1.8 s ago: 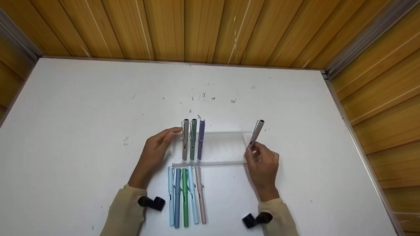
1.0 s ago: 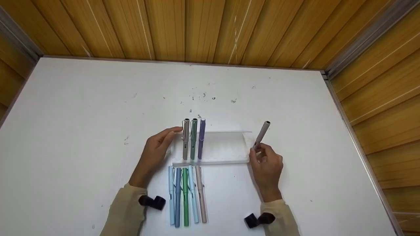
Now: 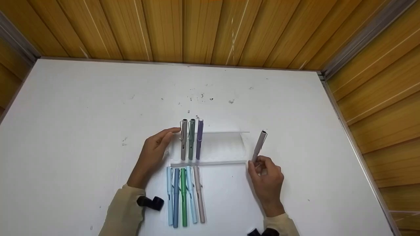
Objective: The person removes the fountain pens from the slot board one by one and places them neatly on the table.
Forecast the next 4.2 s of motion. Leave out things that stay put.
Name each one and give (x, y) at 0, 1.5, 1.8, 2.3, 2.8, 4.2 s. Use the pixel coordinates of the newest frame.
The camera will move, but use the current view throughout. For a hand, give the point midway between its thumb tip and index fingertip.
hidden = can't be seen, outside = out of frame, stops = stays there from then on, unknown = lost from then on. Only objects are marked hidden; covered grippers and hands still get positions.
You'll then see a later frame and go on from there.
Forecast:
dusty pink fountain pen: (258, 148) (206, 159) (207, 160) (206, 175) (206, 192) (206, 194)
right hand: (257, 163) (211, 176) (212, 177) (210, 192) (211, 208) (219, 162)

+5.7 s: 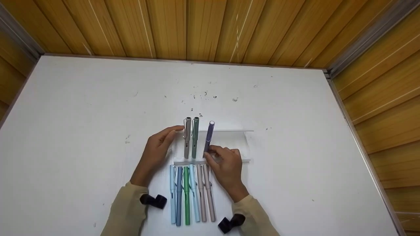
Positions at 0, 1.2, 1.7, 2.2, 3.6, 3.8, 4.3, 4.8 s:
purple fountain pen: (209, 138) (234, 141) (245, 141) (256, 141) (263, 151) (261, 153) (253, 162) (244, 169)
right hand: (209, 152) (235, 151) (245, 150) (256, 151) (262, 165) (260, 168) (253, 177) (244, 186)

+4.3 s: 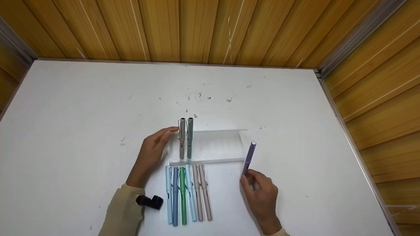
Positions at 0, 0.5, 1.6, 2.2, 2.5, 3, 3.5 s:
purple fountain pen: (248, 160) (239, 167) (216, 191) (212, 191) stops
right hand: (248, 175) (240, 185) (226, 207) (221, 209) (221, 197) (226, 159) (211, 141)

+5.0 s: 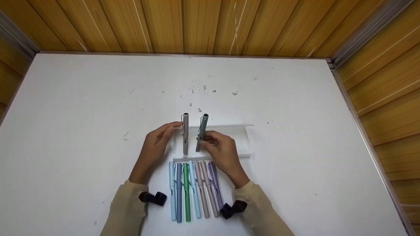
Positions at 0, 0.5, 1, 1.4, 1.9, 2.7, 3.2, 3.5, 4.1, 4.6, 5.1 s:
dark green fountain pen: (201, 132) (211, 131) (222, 131) (231, 131) (243, 129) (263, 131) (267, 136) (267, 139) (266, 144) (261, 150) (255, 155)
right hand: (202, 141) (212, 139) (222, 139) (230, 139) (243, 137) (262, 138) (266, 144) (266, 146) (266, 152) (262, 158) (256, 164)

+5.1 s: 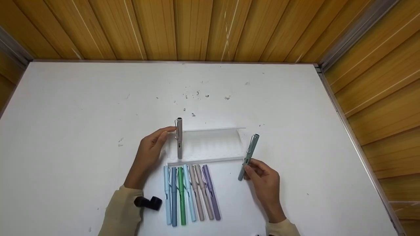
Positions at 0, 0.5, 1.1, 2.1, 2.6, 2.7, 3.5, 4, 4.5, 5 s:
dark green fountain pen: (248, 157) (240, 164) (232, 172) (224, 182) (222, 186) (222, 186) (217, 189) stops
right hand: (249, 166) (242, 172) (236, 180) (229, 190) (227, 194) (227, 194) (223, 199) (227, 189) (217, 160) (194, 142)

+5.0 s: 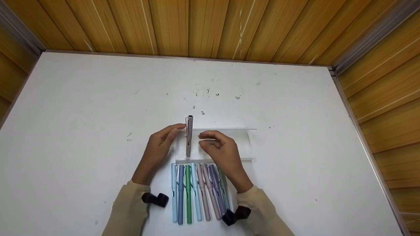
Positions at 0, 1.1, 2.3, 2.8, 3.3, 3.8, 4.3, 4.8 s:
silver gray fountain pen: (189, 136) (193, 136) (216, 134) (227, 133) (242, 133) (256, 134) (263, 136) (266, 140)
right hand: (203, 141) (193, 145) (215, 141) (226, 141) (239, 140) (253, 140) (261, 143) (264, 146)

